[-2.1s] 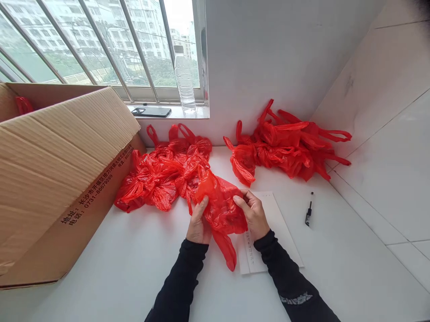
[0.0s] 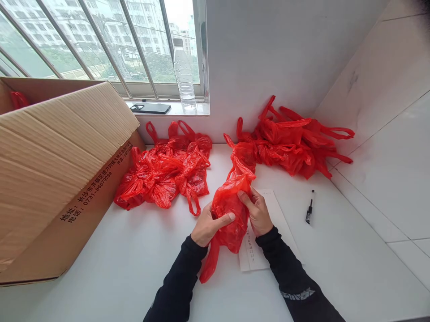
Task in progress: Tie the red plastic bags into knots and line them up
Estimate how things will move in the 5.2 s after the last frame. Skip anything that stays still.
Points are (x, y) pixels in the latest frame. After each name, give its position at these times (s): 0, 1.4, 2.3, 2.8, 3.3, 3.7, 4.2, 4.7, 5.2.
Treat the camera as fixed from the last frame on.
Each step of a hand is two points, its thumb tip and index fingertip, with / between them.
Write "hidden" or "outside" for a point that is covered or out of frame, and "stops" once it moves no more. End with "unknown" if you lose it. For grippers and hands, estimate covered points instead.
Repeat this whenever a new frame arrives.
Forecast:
red plastic bag: (230, 211) (222, 233) (172, 243) (145, 235) (101, 254) (83, 257) (94, 256) stops
red plastic bag: (245, 158) (245, 158) (245, 158) (245, 158) (245, 158) (245, 158) (245, 158) (213, 202) (220, 210)
left hand: (236, 214)/(233, 204) (205, 250)/(202, 235) (156, 251)/(160, 251) (132, 254)/(137, 236) (104, 274)/(100, 249) (127, 251)/(124, 233) (210, 203)/(214, 199) unknown
right hand: (240, 192)/(237, 193) (248, 192)/(244, 200) (242, 196)/(234, 190) (238, 198)/(232, 191) (232, 202)/(228, 195) (249, 189)/(253, 179) (256, 185)/(249, 179) (243, 206)/(227, 215) (228, 198)/(228, 198)

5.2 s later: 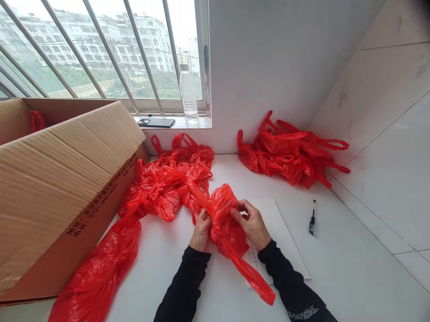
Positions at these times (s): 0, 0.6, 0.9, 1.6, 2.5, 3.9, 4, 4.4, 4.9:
red plastic bag: (226, 222) (231, 224) (229, 230) (232, 231) (236, 231) (225, 217) (224, 216) (227, 217) (227, 220)
left hand: (220, 214)/(218, 204) (228, 218)/(221, 204) (226, 217)/(220, 202) (219, 210)/(219, 203) (231, 216)/(232, 212) (213, 207)/(210, 197) (210, 207)/(209, 199) (226, 214)/(223, 208) (225, 214)/(221, 205)
right hand: (233, 209)/(233, 209) (238, 206)/(237, 205) (240, 208)/(238, 200) (237, 207)/(241, 196) (246, 203)/(243, 200) (240, 207)/(232, 199) (239, 208)/(233, 200) (239, 206)/(240, 203) (237, 209)/(233, 202)

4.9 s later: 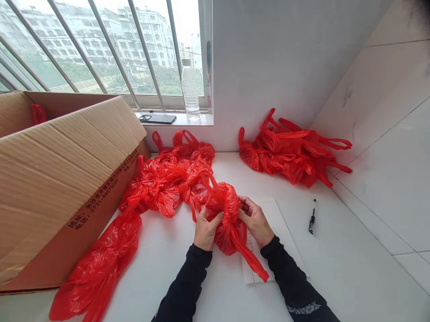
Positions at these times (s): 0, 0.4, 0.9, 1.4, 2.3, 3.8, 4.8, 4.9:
right hand: (237, 207)/(233, 199) (238, 205)/(238, 206) (234, 211)/(234, 202) (234, 213)/(235, 204) (235, 209)/(233, 210) (237, 209)/(234, 204) stops

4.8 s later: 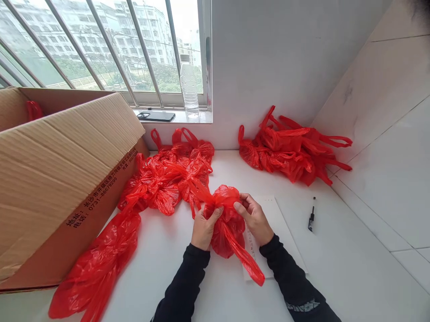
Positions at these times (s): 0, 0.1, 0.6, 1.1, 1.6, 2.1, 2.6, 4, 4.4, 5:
red plastic bag: (226, 219) (227, 220) (227, 222) (225, 220) (229, 223) (228, 217) (222, 211) (234, 205) (235, 208) (237, 208)
left hand: (223, 207)/(222, 205) (223, 208)/(223, 205) (226, 209)/(221, 199) (223, 208)/(216, 197) (230, 213)/(223, 203) (220, 209)/(219, 199) (211, 202)/(210, 193) (228, 209)/(222, 199) (228, 214)/(224, 203) (234, 215)/(225, 195)
right hand: (237, 204)/(234, 200) (237, 204)/(235, 202) (235, 205)/(233, 200) (229, 217)/(228, 198) (238, 203)/(233, 201) (238, 205)/(237, 201) (225, 219)/(236, 187) (237, 204)/(240, 191) (234, 207)/(240, 193) (239, 200)/(243, 192)

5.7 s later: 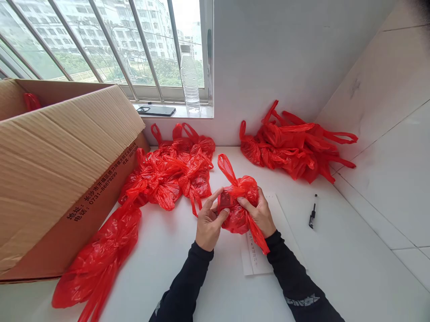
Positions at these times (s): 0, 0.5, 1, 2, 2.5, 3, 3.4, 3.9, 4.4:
red plastic bag: (239, 204) (245, 199) (241, 198) (232, 194) (232, 194) (237, 195) (235, 195) (233, 195) (230, 195)
left hand: (231, 209)/(220, 186) (235, 212)/(220, 187) (232, 209)/(230, 194) (230, 207)/(218, 188) (229, 205)/(214, 188) (230, 207)/(228, 194) (234, 212)/(229, 194) (230, 209)/(227, 199) (229, 207)/(224, 198)
right hand: (241, 195)/(244, 187) (249, 192)/(254, 185) (241, 199)/(247, 184) (237, 202)/(240, 185) (238, 201)/(242, 182) (242, 198)/(246, 180) stops

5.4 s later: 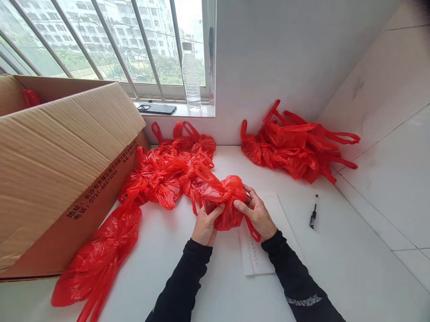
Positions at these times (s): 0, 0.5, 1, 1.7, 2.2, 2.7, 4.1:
red plastic bag: (226, 202) (232, 207) (234, 211) (235, 213) (234, 217) (234, 215) (232, 210)
left hand: (226, 203)/(223, 194) (236, 209)/(233, 206) (238, 211)/(237, 209) (237, 215)/(235, 213) (231, 203)/(233, 213) (239, 215)/(234, 208) (238, 216)/(226, 197)
right hand: (238, 201)/(238, 185) (235, 203)/(241, 184) (239, 199)/(239, 188) (238, 200)/(240, 187) (240, 201)/(237, 193) (239, 200)/(239, 197) (241, 202)/(240, 199)

